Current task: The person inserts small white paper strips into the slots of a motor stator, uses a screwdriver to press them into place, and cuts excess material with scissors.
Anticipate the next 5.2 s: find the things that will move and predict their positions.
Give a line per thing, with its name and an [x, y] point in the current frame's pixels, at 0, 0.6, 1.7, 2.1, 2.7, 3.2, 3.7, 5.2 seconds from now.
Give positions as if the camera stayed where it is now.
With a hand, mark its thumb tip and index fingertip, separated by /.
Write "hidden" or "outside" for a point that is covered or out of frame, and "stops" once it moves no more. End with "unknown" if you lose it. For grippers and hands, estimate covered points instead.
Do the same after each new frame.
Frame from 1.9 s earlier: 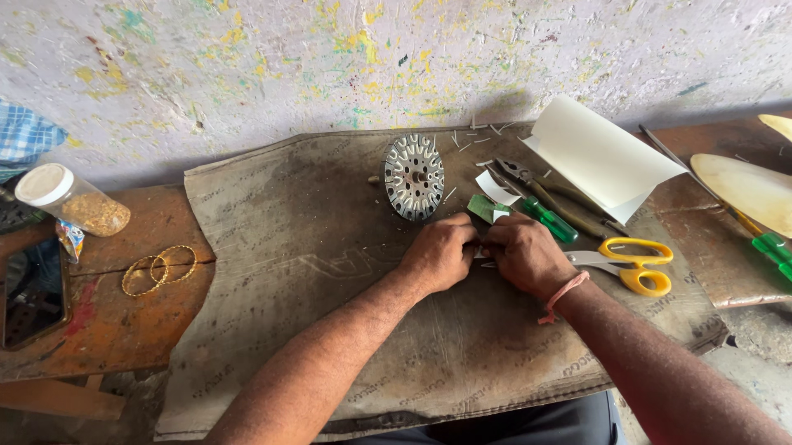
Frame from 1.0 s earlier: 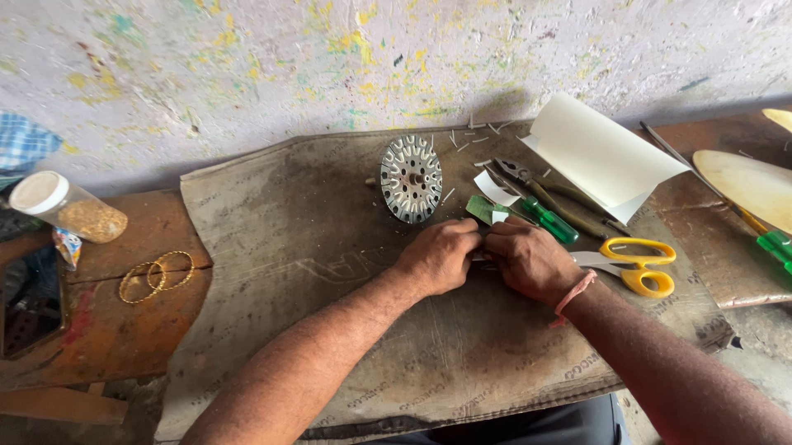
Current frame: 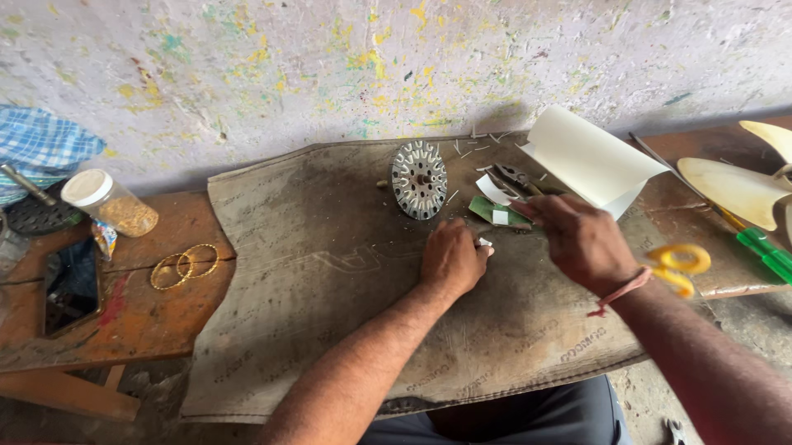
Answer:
yellow-handled scissors: [646, 265] [606, 255] [612, 258] [605, 276] [603, 280] [608, 286] [594, 270] [594, 270]
small white paper piece: [484, 244] [484, 247] [486, 242] [485, 241] [483, 245] [486, 240] [487, 244] [456, 133]
left hand: [489, 251]/[473, 249] [483, 272]/[477, 262] [498, 275]/[479, 248] [497, 276]/[478, 243] [462, 258]/[477, 200] [465, 265]/[478, 213] [468, 240]/[480, 215] [451, 137]/[449, 122]
right hand: [547, 218]/[532, 208] [505, 244]/[508, 238] [515, 256]/[504, 240] [506, 263]/[493, 242] [514, 269]/[487, 243] [513, 269]/[489, 247] [514, 277]/[494, 262] [463, 140]/[467, 132]

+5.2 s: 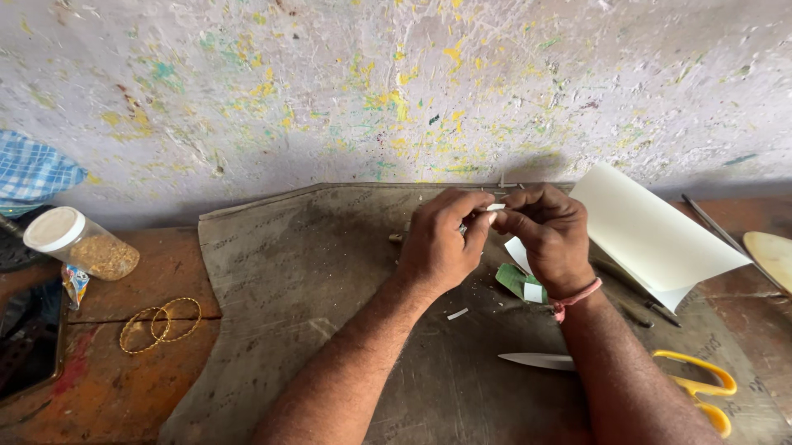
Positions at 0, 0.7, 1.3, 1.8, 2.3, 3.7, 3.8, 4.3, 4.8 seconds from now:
round slotted metal motor stator: [441, 238] [441, 238] [441, 238] [441, 238] [441, 238] [439, 241] [440, 239] [455, 240] [459, 241]
small white paper piece: [494, 208] [484, 226] [484, 238] [485, 239] [462, 226] [447, 249] [446, 247] [455, 249] [459, 249]
left hand: [489, 216]/[488, 199] [477, 227]/[472, 231] [475, 240]/[469, 243] [472, 240]/[468, 244] [457, 227]/[449, 230] [418, 192]/[444, 190] [419, 194]/[445, 194] [446, 195]/[462, 193] [450, 195]/[466, 193]
right hand: [502, 215]/[507, 208] [491, 230]/[495, 225] [491, 242]/[498, 242] [489, 247]/[498, 244] [463, 241]/[467, 224] [450, 263]/[452, 249] [450, 261]/[453, 249] [456, 260]/[461, 252] [462, 253]/[465, 248]

